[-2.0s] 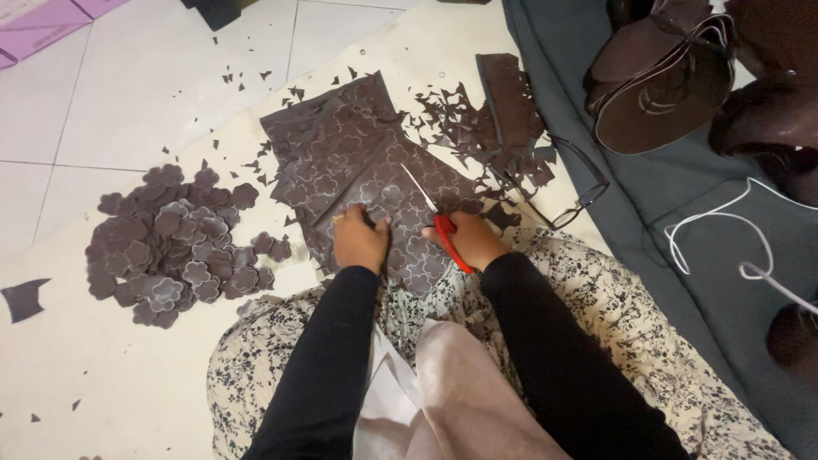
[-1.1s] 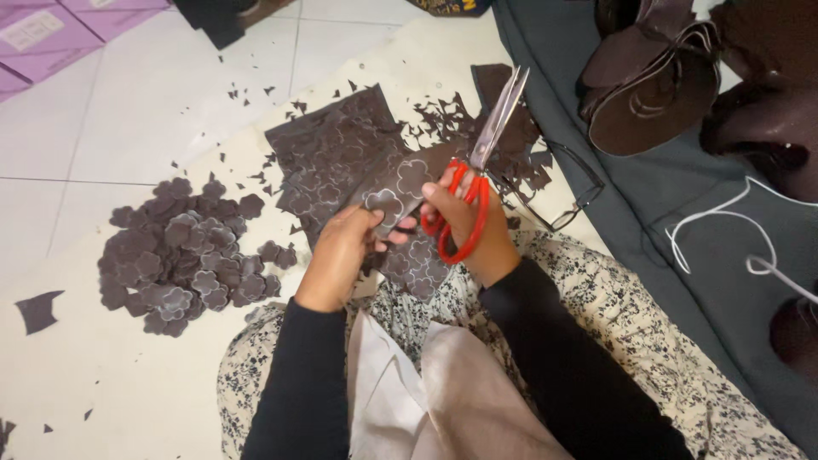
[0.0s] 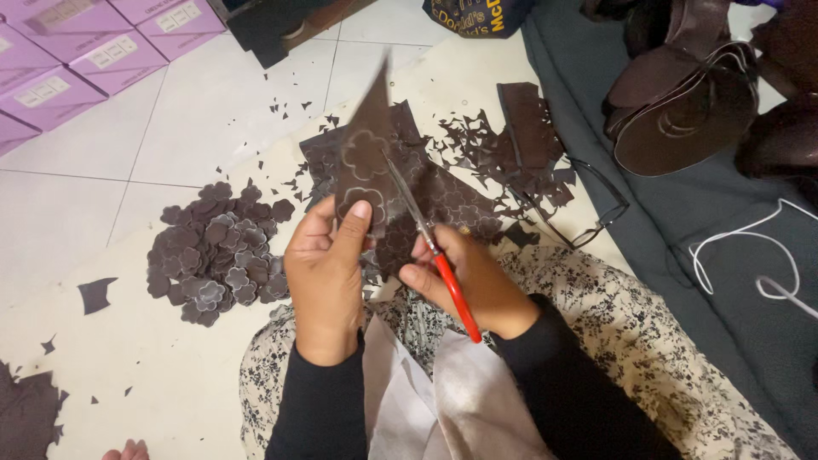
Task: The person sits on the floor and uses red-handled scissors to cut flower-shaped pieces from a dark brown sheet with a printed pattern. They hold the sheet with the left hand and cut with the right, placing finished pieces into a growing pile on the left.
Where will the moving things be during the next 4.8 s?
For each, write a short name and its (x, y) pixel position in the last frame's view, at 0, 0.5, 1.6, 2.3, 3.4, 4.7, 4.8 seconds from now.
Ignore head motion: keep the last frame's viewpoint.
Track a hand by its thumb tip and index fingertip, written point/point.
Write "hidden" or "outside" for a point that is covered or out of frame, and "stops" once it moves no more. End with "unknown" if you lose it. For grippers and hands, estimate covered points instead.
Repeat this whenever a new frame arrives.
red-handled scissors: (435, 248) (422, 259) (428, 260) stops
pointed brown strip with flower outline: (366, 153) (365, 150) (373, 153) (365, 150) (390, 162) (415, 192) (413, 192)
left hand: (360, 209)/(360, 194) (360, 208)/(356, 190) (376, 210)/(370, 204) (374, 208)/(367, 206) (376, 212)/(370, 202) (376, 220)/(347, 176) (373, 220)/(345, 179)
right hand: (403, 275)/(421, 263) (394, 283)/(410, 275) (406, 275)/(412, 274) (408, 267)/(415, 280) (409, 271)/(418, 278) (409, 277)/(424, 283) (409, 276)/(424, 284)

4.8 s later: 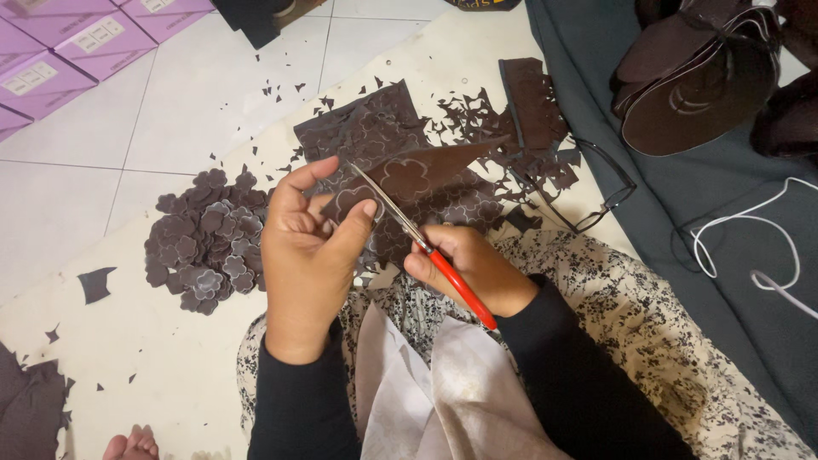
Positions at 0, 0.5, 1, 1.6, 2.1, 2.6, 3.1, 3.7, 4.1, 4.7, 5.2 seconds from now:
pointed brown strip with flower outline: (404, 176) (401, 170) (404, 158) (433, 191) stops
small brown flower cutout: hidden hidden hidden (358, 205) (356, 206) (353, 207) (357, 208) (364, 205) (366, 202) (373, 193) (357, 199)
left hand: (366, 206)/(337, 164) (363, 204)/(338, 170) (365, 195)/(354, 179) (372, 208)/(375, 202) (370, 209)/(373, 205) (368, 209)/(373, 209) (373, 211)/(377, 208) (378, 205)/(382, 203) (373, 194)/(378, 194) (377, 194)/(377, 186) (367, 197)/(373, 200)
right hand: (405, 263)/(422, 270) (401, 256)/(418, 273) (398, 248)/(411, 267) (403, 256)/(415, 270) (400, 264)/(419, 272) (401, 259)/(418, 274) (398, 259)/(413, 267) (401, 254)/(390, 253) (399, 258)/(409, 259) (407, 246)/(412, 253) (402, 262)/(414, 267)

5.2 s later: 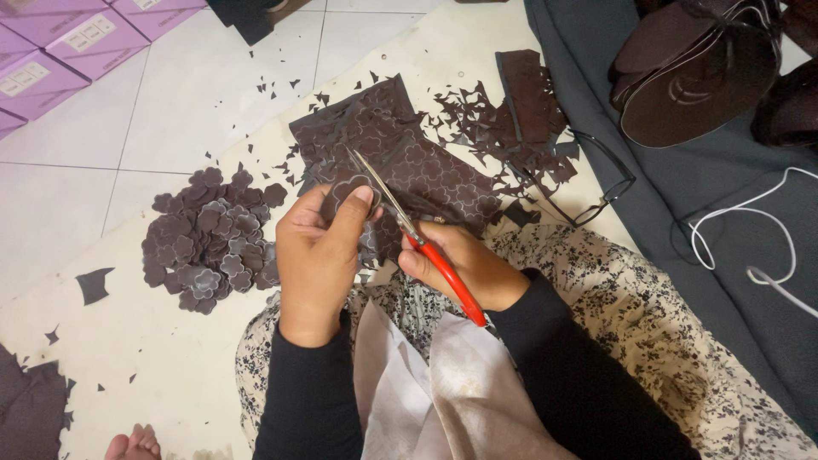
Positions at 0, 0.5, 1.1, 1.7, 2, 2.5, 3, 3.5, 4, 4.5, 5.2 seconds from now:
right hand: (399, 259)/(412, 264) (397, 259)/(411, 267) (400, 261)/(432, 274) (398, 248)/(420, 266) (404, 240)/(422, 266) (389, 270)/(406, 269) (393, 266)/(411, 271) (394, 264)/(414, 273) (399, 257)/(419, 276) (398, 258)/(411, 264) (401, 257)/(426, 269)

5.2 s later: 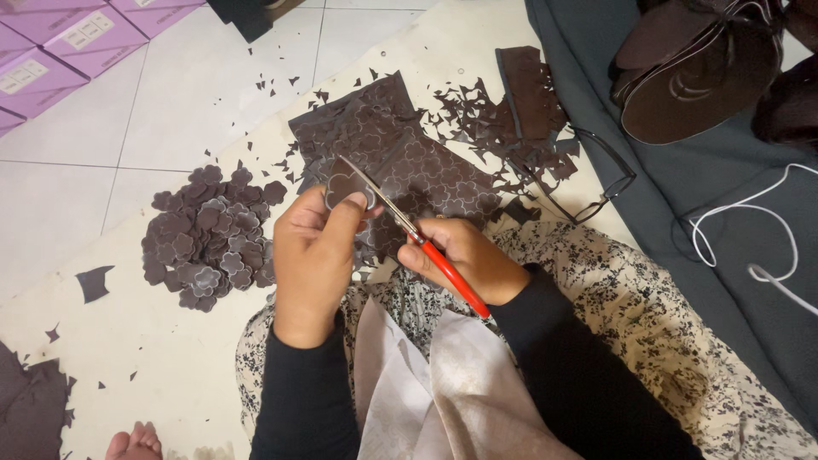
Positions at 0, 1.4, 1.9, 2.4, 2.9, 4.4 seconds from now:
left hand: (357, 198)/(369, 197) (351, 197)/(357, 192) (349, 198)/(355, 205) (345, 196)/(352, 205) (348, 198)/(355, 206) (350, 208)/(361, 204)
right hand: (400, 254)/(426, 266) (402, 240)/(411, 248) (388, 269)/(406, 273) (386, 273)/(407, 272) (391, 255)/(408, 267) (394, 262)/(423, 274)

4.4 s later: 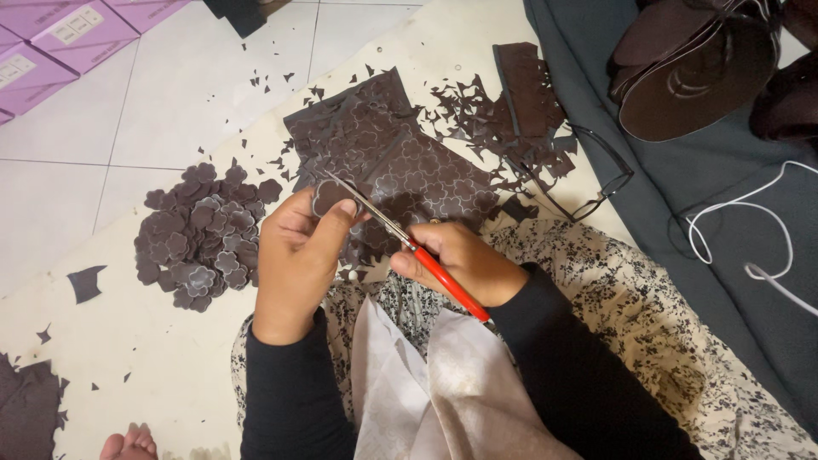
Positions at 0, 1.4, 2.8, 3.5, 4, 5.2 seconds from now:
red-handled scissors: (409, 243) (410, 231) (407, 232) (432, 206) (456, 194) (462, 208)
small brown flower cutout: (335, 198) (356, 191) (352, 200) (352, 196) (357, 227) hidden
left hand: (347, 206)/(358, 202) (364, 197)/(385, 207) (361, 197)/(366, 196) (359, 194)/(360, 178) (358, 208)/(362, 199) (293, 220)/(287, 216)
right hand: (392, 261)/(421, 273) (395, 244)/(381, 228) (390, 249)/(404, 258) (416, 211)/(426, 238) (437, 197)/(450, 228) (443, 215)/(460, 241)

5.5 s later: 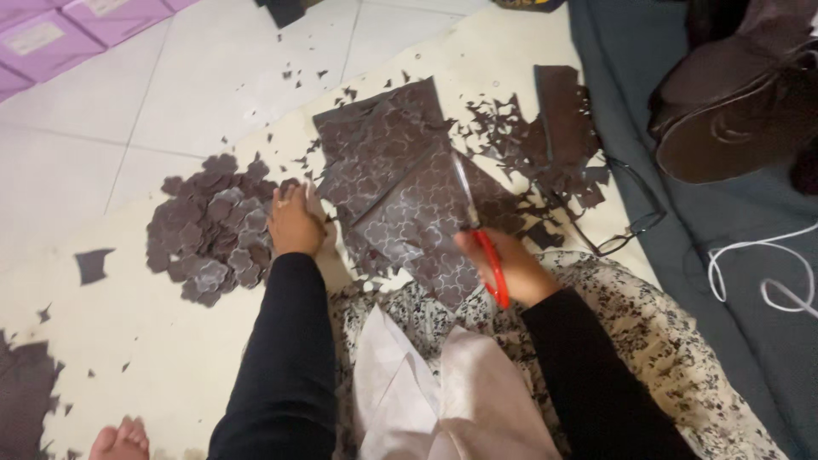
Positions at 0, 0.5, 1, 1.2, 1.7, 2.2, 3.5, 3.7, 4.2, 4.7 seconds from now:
red-handled scissors: (477, 229) (503, 204) (498, 206) (510, 200) (536, 161) (560, 176) (434, 280) (430, 278) stops
pointed brown strip with flower outline: hidden hidden (440, 221) (451, 197) (416, 180) (414, 210) (384, 215) (383, 209) (392, 200) (394, 199)
left hand: (313, 200)/(305, 166) (388, 208)/(386, 186) (444, 214)/(442, 192) (432, 197)/(439, 177) (365, 170)/(384, 156) (410, 241)/(422, 212) (384, 231)/(376, 227) (383, 226)/(379, 221) (388, 222)/(381, 227) (393, 221)/(386, 227)
right hand: (455, 236)/(471, 262) (482, 192)/(477, 233) (473, 193)/(463, 221) (470, 197)/(466, 217) (467, 177)/(495, 183) (463, 197)/(497, 195) (404, 312)/(420, 294) (403, 306)/(421, 290) (404, 291)/(419, 283) (415, 285)/(412, 277)

